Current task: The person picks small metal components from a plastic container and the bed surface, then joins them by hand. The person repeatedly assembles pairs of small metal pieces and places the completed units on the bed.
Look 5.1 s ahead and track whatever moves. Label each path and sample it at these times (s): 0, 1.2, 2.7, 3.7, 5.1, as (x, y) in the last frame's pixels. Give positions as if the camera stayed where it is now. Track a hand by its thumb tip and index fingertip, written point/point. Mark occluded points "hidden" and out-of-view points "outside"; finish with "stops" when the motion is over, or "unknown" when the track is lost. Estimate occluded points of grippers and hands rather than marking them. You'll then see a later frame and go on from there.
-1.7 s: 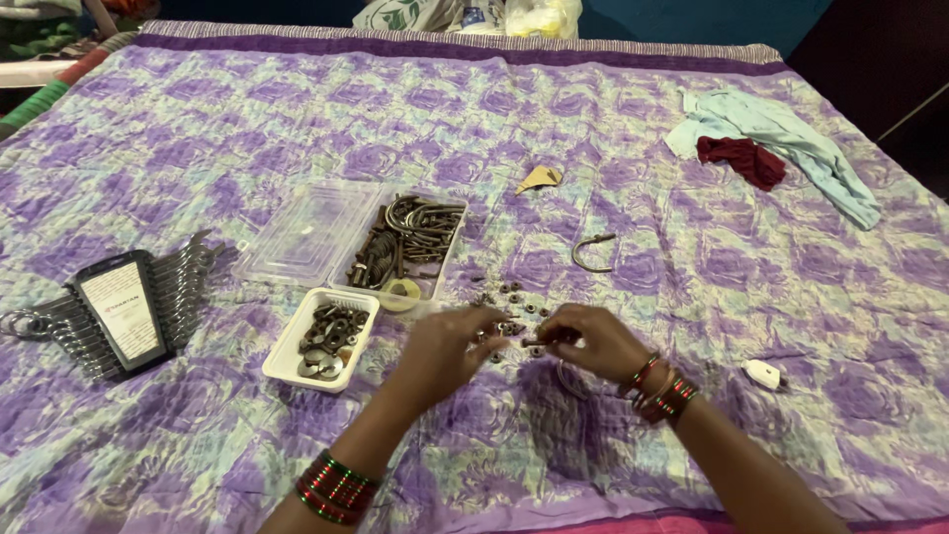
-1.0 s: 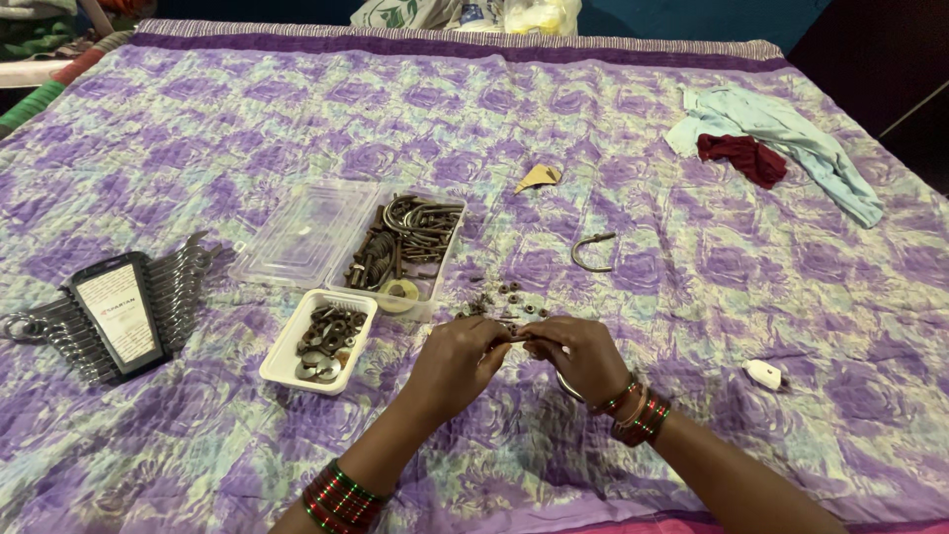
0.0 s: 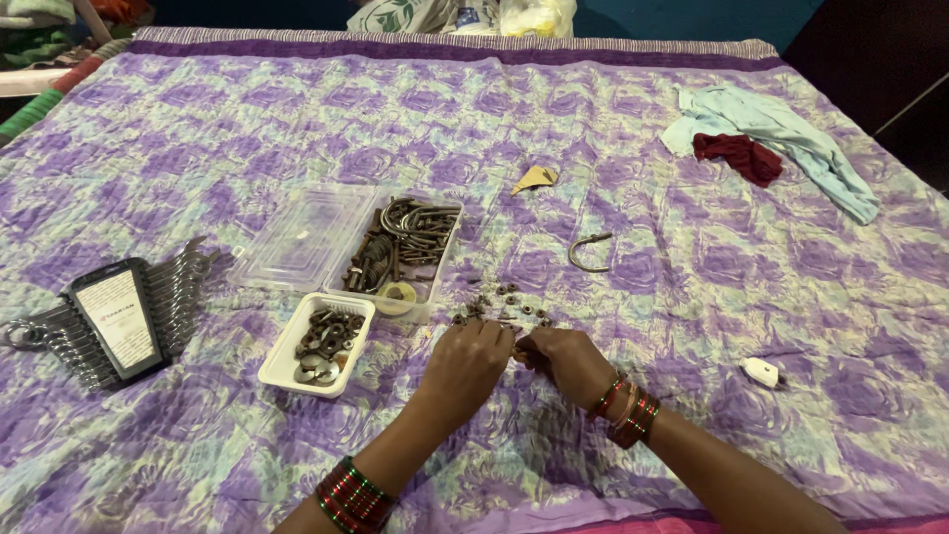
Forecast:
small dark bolt with nut: (517, 350) (503, 331) (505, 334) hidden hidden
left hand: (487, 350)/(490, 348) (493, 350)/(487, 352) (499, 345)/(487, 351) (408, 293)/(412, 280) (368, 302)/(365, 296)
right hand: (529, 365)/(526, 354) (515, 355)/(513, 331) (521, 349)/(519, 341) (525, 351)/(518, 345) (532, 337)/(521, 315)

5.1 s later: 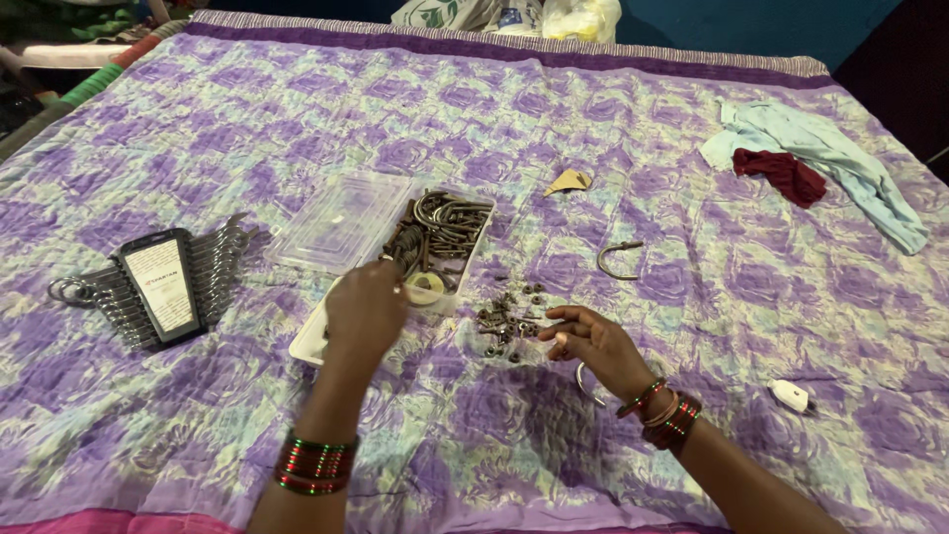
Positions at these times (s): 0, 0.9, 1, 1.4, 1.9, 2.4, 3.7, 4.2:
left hand: (399, 289)/(397, 283) (485, 338)/(488, 334) (471, 342)/(472, 341) (490, 327)/(496, 317) (494, 332)/(498, 313) (494, 335)/(493, 327) (492, 336)/(490, 324) (453, 296)/(467, 284)
right hand: (559, 337)/(549, 315) (570, 329)/(560, 322) (569, 329)/(559, 323) (567, 331)/(556, 324) (567, 337)/(557, 328) stops

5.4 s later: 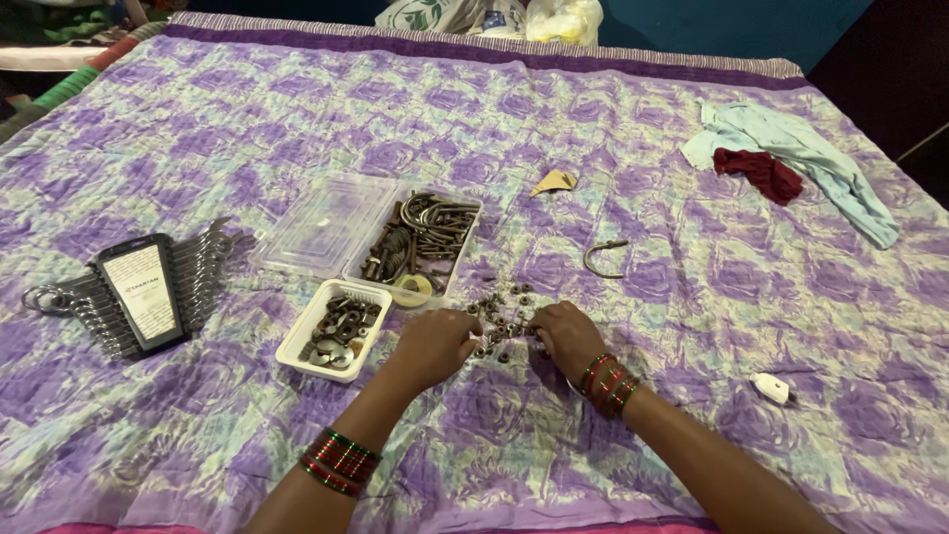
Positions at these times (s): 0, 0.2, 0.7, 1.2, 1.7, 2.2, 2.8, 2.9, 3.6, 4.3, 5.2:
left hand: (479, 344)/(476, 334) (481, 345)/(480, 336) (486, 347)/(482, 338) (488, 350)/(488, 341) (502, 340)/(507, 362) (490, 330)/(492, 344) (483, 323)/(498, 344) (491, 327)/(500, 349) (462, 308)/(470, 306) (461, 307)/(469, 304) (365, 293)/(371, 295)
right hand: (540, 331)/(533, 326) (541, 328)/(534, 313) (539, 327)/(537, 318) (542, 325)/(542, 321) (540, 324)/(530, 312) (533, 330)/(536, 325) (514, 339)/(514, 326) (519, 328)/(518, 317) (513, 311)/(510, 308) (533, 289)/(534, 285) (522, 290)/(535, 304)

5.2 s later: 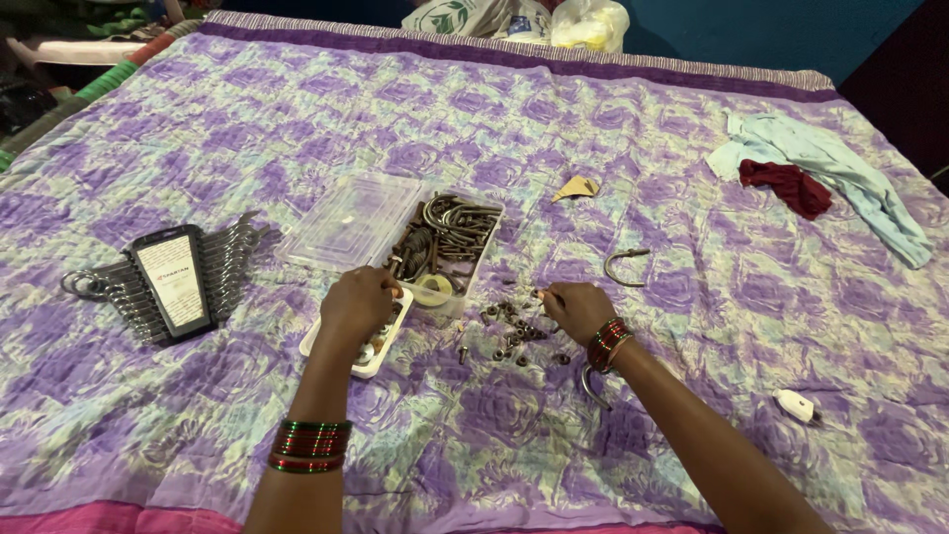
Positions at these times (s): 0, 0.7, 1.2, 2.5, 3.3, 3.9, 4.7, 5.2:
left hand: (389, 289)/(395, 292) (390, 282)/(378, 290) (471, 294)/(471, 327) (472, 312)/(458, 309) (480, 297)/(496, 310) (388, 279)/(368, 289) (427, 274)/(431, 287) (411, 275)/(392, 286)
right hand: (544, 293)/(555, 308) (525, 301)/(529, 306) (509, 302)/(508, 291) (516, 324)/(510, 314) (510, 310)/(505, 297) (515, 328)/(513, 321) (525, 311)/(523, 304) (511, 316)/(506, 298)

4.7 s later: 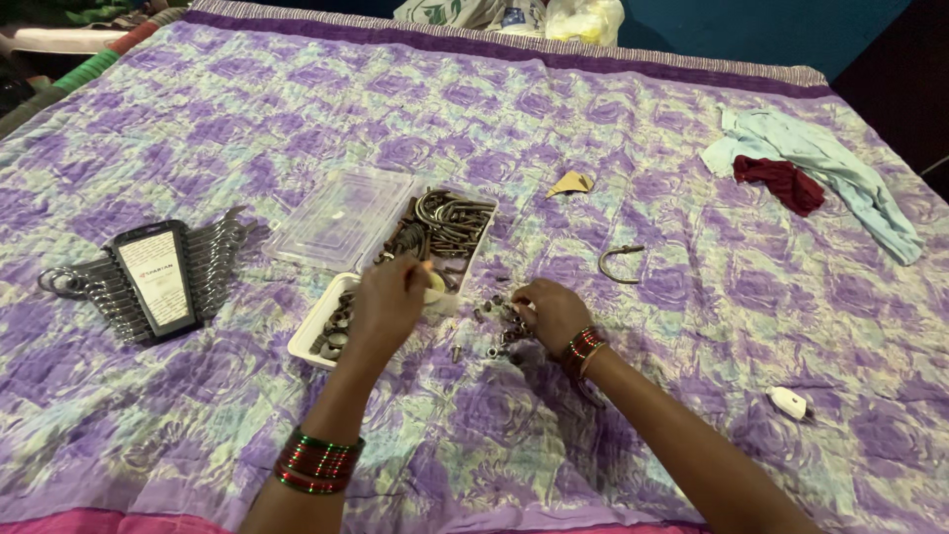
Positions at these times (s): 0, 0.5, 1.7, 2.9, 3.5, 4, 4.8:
left hand: (418, 269)/(423, 283) (401, 271)/(383, 282) (422, 262)/(431, 282) (458, 286)/(479, 311) (387, 269)/(365, 287) (425, 283)/(415, 285) (453, 294)/(450, 300)
right hand: (519, 306)/(517, 299) (505, 311)/(500, 293) (521, 297)/(510, 285) (501, 287)/(493, 275) (515, 308)/(511, 305) (528, 306)/(520, 299) (509, 302)/(509, 298)

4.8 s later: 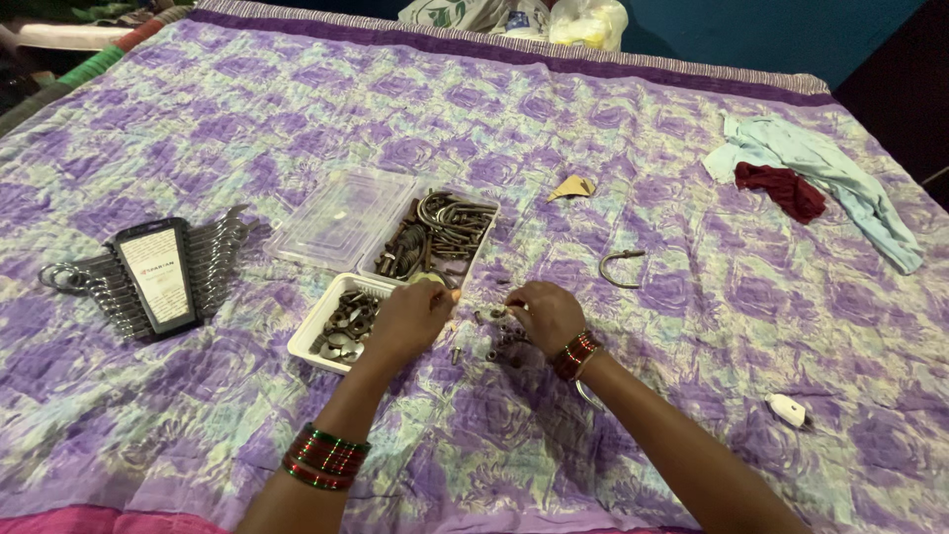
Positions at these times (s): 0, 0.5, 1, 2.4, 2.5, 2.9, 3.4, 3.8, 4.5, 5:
thin dark screw: (503, 283) (503, 283) (503, 283) (503, 283) (503, 283) (485, 281) (460, 277) hidden hidden hidden
left hand: (452, 298)/(449, 303) (419, 284)/(412, 295) (429, 280)/(425, 283) (449, 291)/(447, 313) (423, 284)/(416, 298) (392, 277)/(373, 293) (428, 277)/(439, 308) (387, 274)/(365, 292) (421, 287)/(404, 293) (426, 298)/(415, 299)
right hand: (508, 306)/(508, 303) (515, 315)/(505, 306) (501, 309)/(505, 303) (518, 286)/(514, 278) (519, 294)/(514, 282) (507, 288)/(504, 286) (467, 278)/(461, 268) (531, 286)/(527, 283) (601, 342)/(603, 342) (571, 317)/(569, 312)

